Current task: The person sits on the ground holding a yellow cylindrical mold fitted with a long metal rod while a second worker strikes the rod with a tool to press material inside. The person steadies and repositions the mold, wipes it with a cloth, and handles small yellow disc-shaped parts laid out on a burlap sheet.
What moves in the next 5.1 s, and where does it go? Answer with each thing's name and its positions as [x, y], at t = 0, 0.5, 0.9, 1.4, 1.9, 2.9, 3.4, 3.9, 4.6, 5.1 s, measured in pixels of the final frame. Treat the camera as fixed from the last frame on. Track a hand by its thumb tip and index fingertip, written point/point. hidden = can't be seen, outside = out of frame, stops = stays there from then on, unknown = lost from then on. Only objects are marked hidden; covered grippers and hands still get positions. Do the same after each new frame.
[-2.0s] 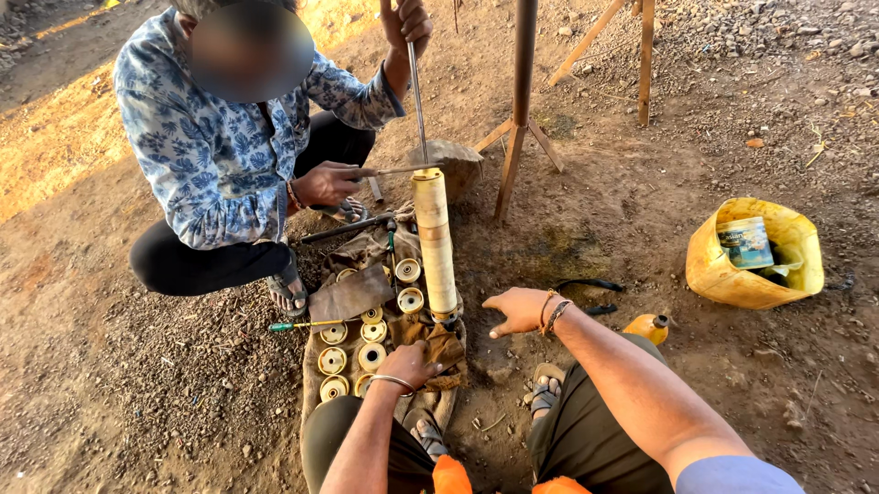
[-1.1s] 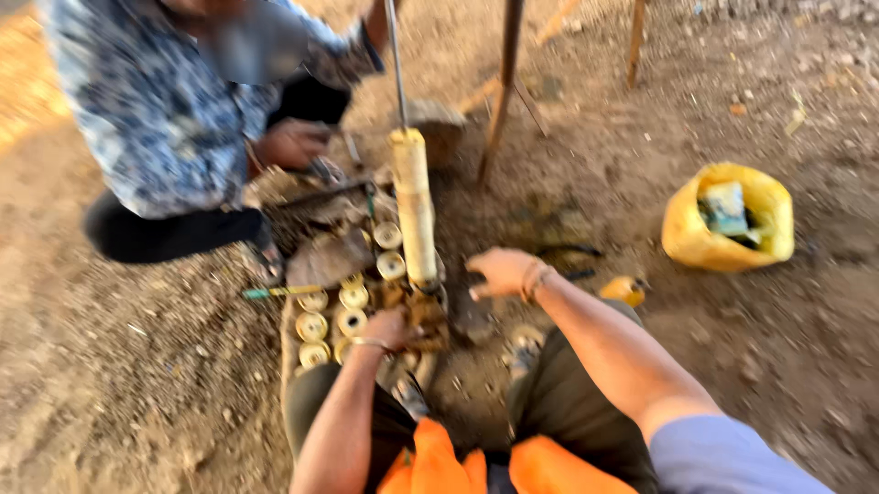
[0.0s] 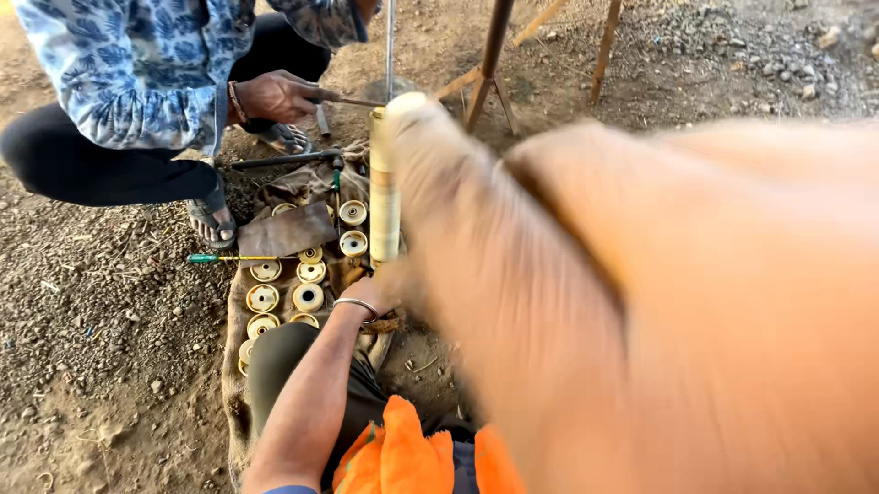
yellow cylindrical mold with long metal rod: [383, 185] [383, 185] [386, 224] [392, 221] [396, 212] [413, 204] [406, 199] [405, 200] [403, 201] [397, 202]
yellow disc-shaped part: [386, 113] [386, 113] [389, 192] [395, 201] [397, 202] [414, 194] [407, 191] [404, 191] stops
left hand: [402, 300]/[382, 285] [395, 305]/[377, 291] [400, 297]/[382, 283] [409, 259]/[348, 218] [414, 225]/[382, 192] [428, 221]/[397, 186] [423, 218]/[390, 183] stops
right hand: [425, 250]/[383, 160] [501, 306]/[476, 227] [496, 286]/[494, 201] [427, 263]/[435, 211] [394, 234]/[405, 194] [412, 223]/[418, 188] [402, 218]/[411, 183] stops

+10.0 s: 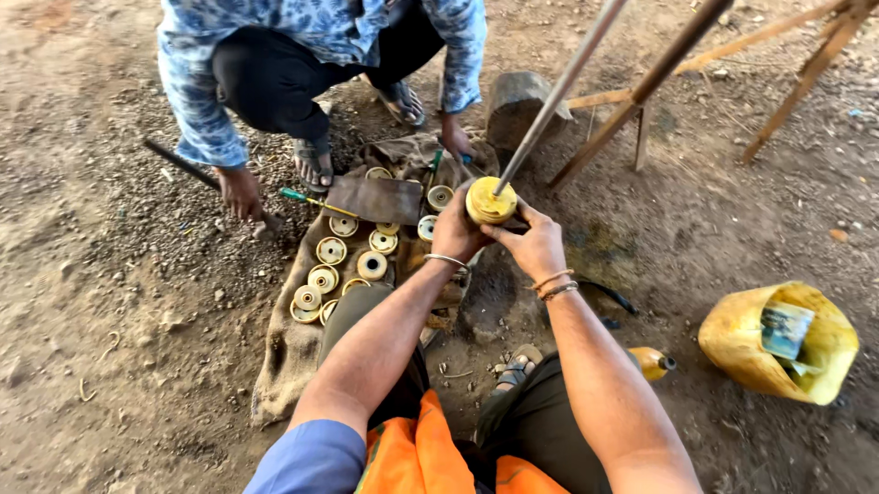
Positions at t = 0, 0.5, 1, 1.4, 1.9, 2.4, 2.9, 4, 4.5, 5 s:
yellow disc-shaped part: [492, 198] [487, 198] [483, 196] [480, 196] [481, 194] [475, 191] [480, 194] [483, 206] [479, 195] [480, 188]
left hand: [507, 230]/[480, 183] [501, 226]/[478, 185] [499, 226]/[472, 184] [494, 225]/[468, 184] [491, 217]/[472, 184] [495, 218]/[471, 183] [498, 225]/[472, 185] [500, 237]/[480, 192] [492, 216]/[470, 187] [497, 219]/[470, 171]
right hand: [485, 230]/[504, 196] [470, 229]/[501, 183] [467, 227]/[499, 185] [466, 227]/[496, 184] [462, 237]/[499, 208] [478, 229]/[494, 208] [490, 227]/[502, 214] [489, 236]/[502, 235] [472, 228]/[489, 205] [476, 218]/[485, 184]

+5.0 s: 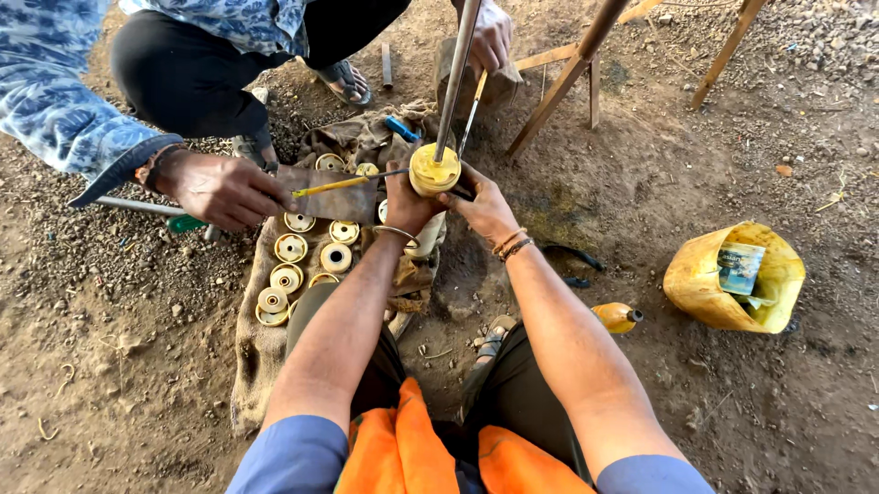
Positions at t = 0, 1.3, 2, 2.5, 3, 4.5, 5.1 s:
yellow disc-shaped part: [435, 165] [416, 157] [426, 160] stops
left hand: [457, 195]/[422, 148] [442, 174]/[405, 154] [450, 177]/[417, 157] stops

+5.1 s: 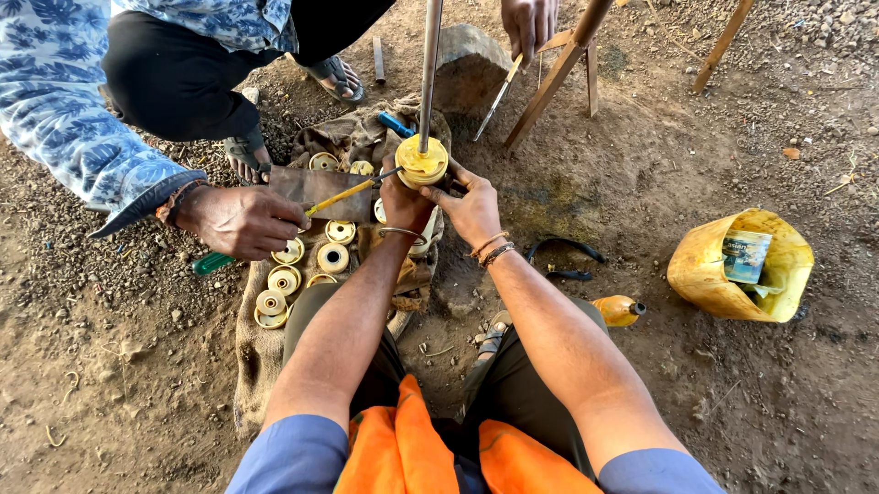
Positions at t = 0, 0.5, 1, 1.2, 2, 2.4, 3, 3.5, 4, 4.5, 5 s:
left hand: [446, 177]/[408, 154] [446, 175]/[408, 154] [446, 174]/[413, 155] [447, 178]/[413, 159] [449, 176]/[415, 155] [451, 177]/[418, 155] [454, 177]/[420, 156] [456, 179]/[422, 156] [448, 178]/[414, 156] [451, 179]/[418, 159] [455, 176]/[428, 155]
right hand: [422, 193]/[442, 156] [422, 194]/[443, 159] [424, 193]/[444, 159] [424, 195]/[443, 161] [426, 196]/[445, 161] [428, 197]/[446, 163] [431, 197]/[449, 162] [431, 200]/[450, 165] [425, 197]/[444, 162] [423, 200]/[442, 161] [424, 193]/[460, 144]

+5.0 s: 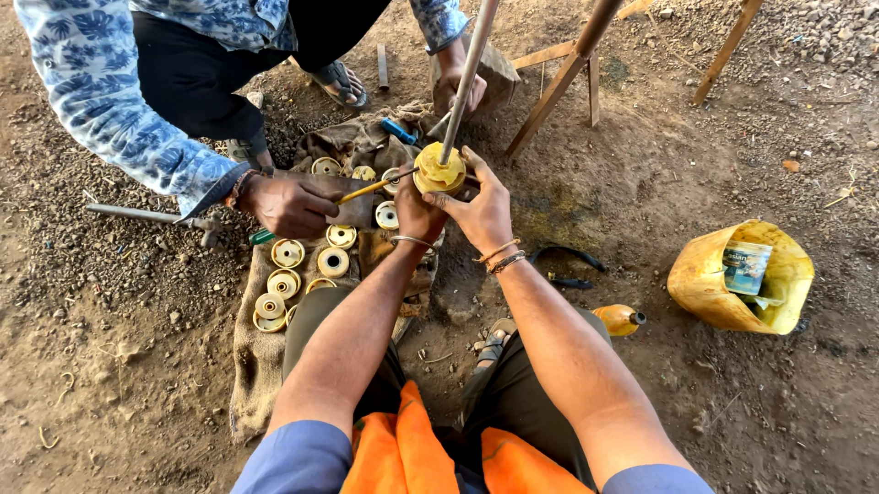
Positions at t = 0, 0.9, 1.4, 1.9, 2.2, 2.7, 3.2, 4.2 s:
yellow cylindrical mold with long metal rod: [437, 184] [454, 187] [453, 184] [454, 186] [452, 187] [442, 192] [465, 214] [456, 202]
yellow disc-shaped part: [439, 165] [493, 101] [493, 188] [493, 247] [493, 273] [439, 307] [396, 288] [386, 207]
left hand: [457, 183]/[430, 162] [482, 202]/[444, 166] [484, 197]/[444, 165] [491, 198]/[448, 163] [490, 197]/[446, 161] [487, 201]/[442, 164] [506, 225]/[462, 182] [488, 218]/[449, 174]
right hand: [425, 199]/[463, 150] [473, 129]/[509, 81] unknown

